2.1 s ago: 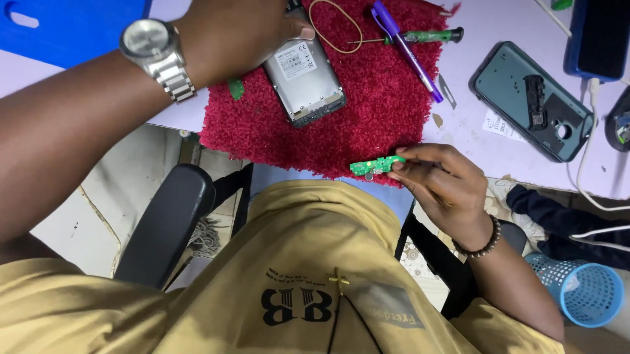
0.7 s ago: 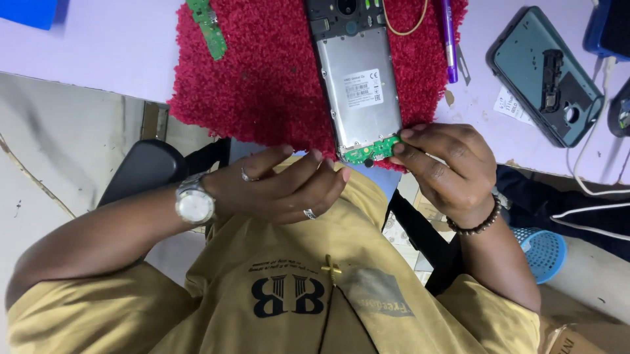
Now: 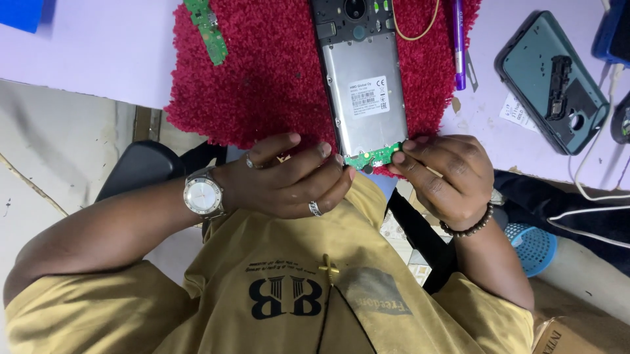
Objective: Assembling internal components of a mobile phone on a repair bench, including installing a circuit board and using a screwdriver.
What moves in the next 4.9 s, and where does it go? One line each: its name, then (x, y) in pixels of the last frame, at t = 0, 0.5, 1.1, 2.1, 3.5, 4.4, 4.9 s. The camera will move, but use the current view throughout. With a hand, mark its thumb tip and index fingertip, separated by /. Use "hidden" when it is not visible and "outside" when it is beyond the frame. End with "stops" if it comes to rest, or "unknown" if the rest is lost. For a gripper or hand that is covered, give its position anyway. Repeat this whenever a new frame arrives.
opened smartphone with silver plate: (362, 75) (360, 74) (361, 79) (363, 76) (367, 79) (351, 69) (343, 63)
small bright green circuit board: (374, 157) (374, 156) (371, 156) (369, 151) (371, 157) (381, 145) (393, 130)
left hand: (338, 177)/(350, 171) (347, 172)/(352, 168) (331, 181)/(353, 162) (324, 185)/(348, 168) (324, 175)/(350, 174) (337, 119)/(352, 111) (349, 128)/(352, 127)
right hand: (400, 164)/(396, 159) (392, 165)/(399, 153) (403, 181)/(384, 159) (383, 164)/(359, 159) (372, 175)/(359, 164) (404, 147)/(431, 103) (415, 125)/(425, 93)

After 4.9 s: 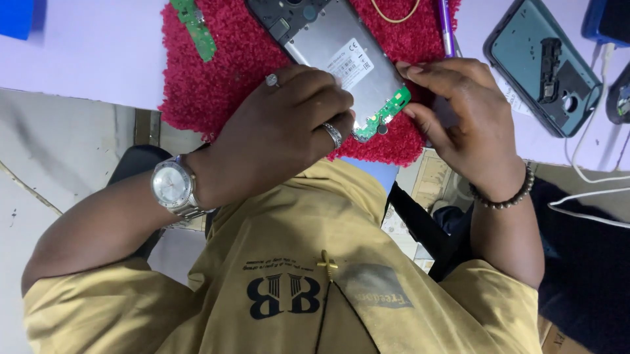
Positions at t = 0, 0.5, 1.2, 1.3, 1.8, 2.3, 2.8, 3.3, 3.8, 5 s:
left hand: (338, 115)/(341, 113) (342, 124)/(343, 116) (315, 118)/(319, 108) (324, 122)/(325, 105) (319, 135)/(341, 110) (334, 134)/(339, 111) (328, 133)/(336, 127) (326, 134)/(339, 127) (328, 135)/(346, 91) (330, 138)/(345, 123)
right hand: (405, 109)/(412, 76) (366, 144)/(375, 142) (356, 136)/(364, 134) (358, 134)/(365, 134) (358, 138)/(361, 132) (378, 131)/(381, 131) (354, 127)/(365, 102) (353, 125)/(360, 91) (350, 125)/(361, 90) (360, 127)/(365, 94)

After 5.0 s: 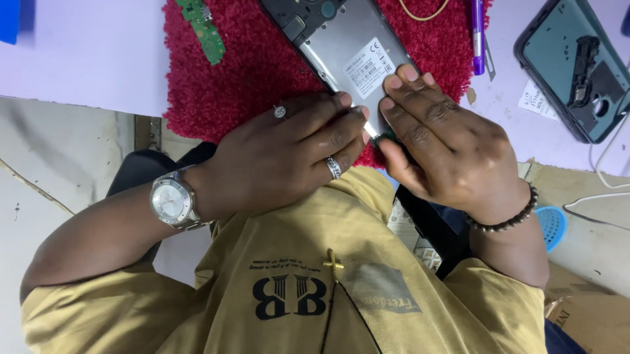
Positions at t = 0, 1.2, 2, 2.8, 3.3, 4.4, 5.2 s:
small bright green circuit board: (396, 126) (406, 116) (406, 113) (405, 110) stops
left hand: (346, 147)/(363, 132) (363, 155)/(375, 118) (354, 157)/(372, 122) (355, 149)/(376, 119) (353, 152)/(377, 117) (355, 152)/(374, 118) (356, 154)/(378, 125)
right hand: (379, 138)/(387, 102) (386, 165)/(387, 147) (379, 171)/(384, 146) (380, 173)/(384, 144) (378, 168)/(383, 144) (379, 158)/(385, 142) (381, 170)/(385, 141)

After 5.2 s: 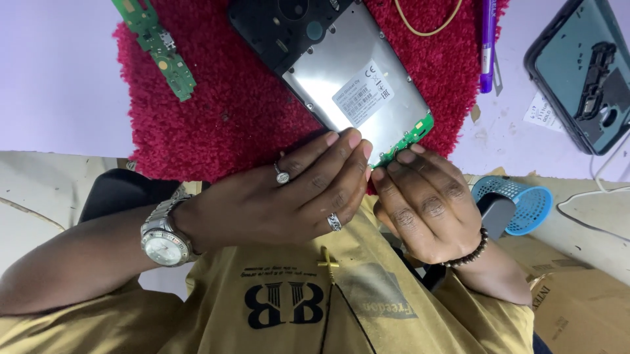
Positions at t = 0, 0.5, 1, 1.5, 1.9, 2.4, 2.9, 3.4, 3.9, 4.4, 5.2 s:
opened smartphone with silver plate: (332, 71) (331, 73) (331, 71) (331, 71) (329, 71) (328, 77) (336, 96) (397, 159) (374, 240) (330, 224) (319, 185)
small bright green circuit board: (405, 142) (404, 142) (405, 142) (404, 141) (403, 142) (399, 146) (408, 155) (491, 190) (480, 255) (487, 259) (496, 248)
left hand: (348, 197)/(372, 163) (348, 196)/(371, 164) (350, 196)/(372, 161) (349, 198)/(373, 163) (356, 200)/(367, 177) (355, 193)/(362, 178) (342, 169)/(380, 162) (454, 215)/(487, 182) (464, 302)/(517, 324) (424, 313)/(491, 325) (431, 235)/(479, 301)
right hand: (375, 208)/(380, 175) (377, 209)/(380, 174) (377, 205)/(379, 173) (375, 202)/(379, 174) (375, 191)/(379, 173) (394, 187)/(410, 164) (366, 179)/(494, 98) (537, 294)/(579, 165) (442, 297)/(445, 241) (416, 288)/(430, 248) (425, 292)/(437, 279)

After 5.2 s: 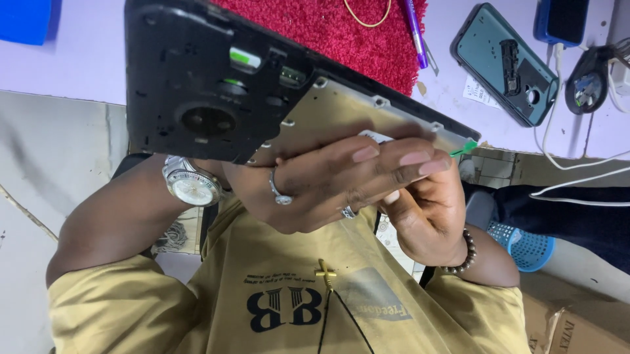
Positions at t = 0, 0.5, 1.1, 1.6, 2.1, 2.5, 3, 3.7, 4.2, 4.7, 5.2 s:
opened smartphone with silver plate: (303, 108) (304, 64) (313, 80) (311, 79) stops
small bright green circuit board: (448, 156) (414, 128) (374, 132) (373, 126) stops
left hand: (399, 163)/(427, 164) (386, 130)/(415, 102) (350, 132)/(373, 109) (338, 154)/(364, 106) (340, 146)/(364, 107) (340, 145)/(364, 107) (341, 143)/(364, 105) (338, 129)/(366, 103) (336, 128)/(366, 104) (333, 122)/(366, 103) (334, 128)/(366, 105)
right hand: (393, 187)/(399, 168) (378, 169)/(383, 126) (391, 152)/(397, 127) (388, 146)/(387, 129) (380, 145)/(375, 131) (371, 142)/(374, 132) (370, 142)/(371, 132) (365, 141)/(374, 135) (366, 134)/(372, 135) (377, 136)/(379, 127) (363, 150)/(372, 142)

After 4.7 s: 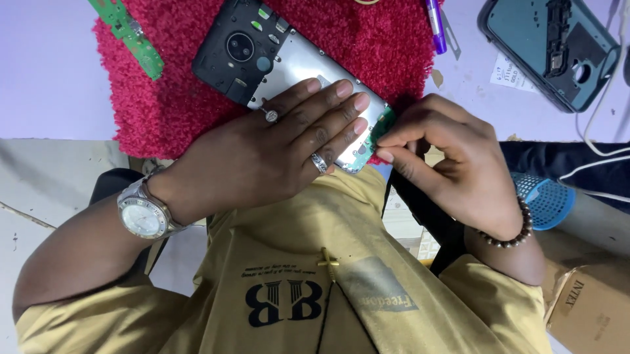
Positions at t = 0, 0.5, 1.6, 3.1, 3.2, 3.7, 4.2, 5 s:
opened smartphone with silver plate: (292, 84) (292, 86) (294, 81) (294, 74) (275, 69) (287, 97) stops
small bright green circuit board: (371, 141) (372, 141) (373, 141) (393, 156) (366, 154) (359, 141) (365, 148) (365, 148)
left hand: (324, 142)/(364, 119) (325, 149)/(363, 121) (334, 163)/(364, 117) (313, 138)/(353, 137) (314, 165)/(340, 127) outside unknown
right hand: (378, 155)/(380, 146) (362, 169)/(371, 161) (370, 178)/(373, 164) (379, 189)/(374, 172) (364, 185)/(347, 168) (369, 164)/(349, 145) (395, 179)/(393, 118) unknown

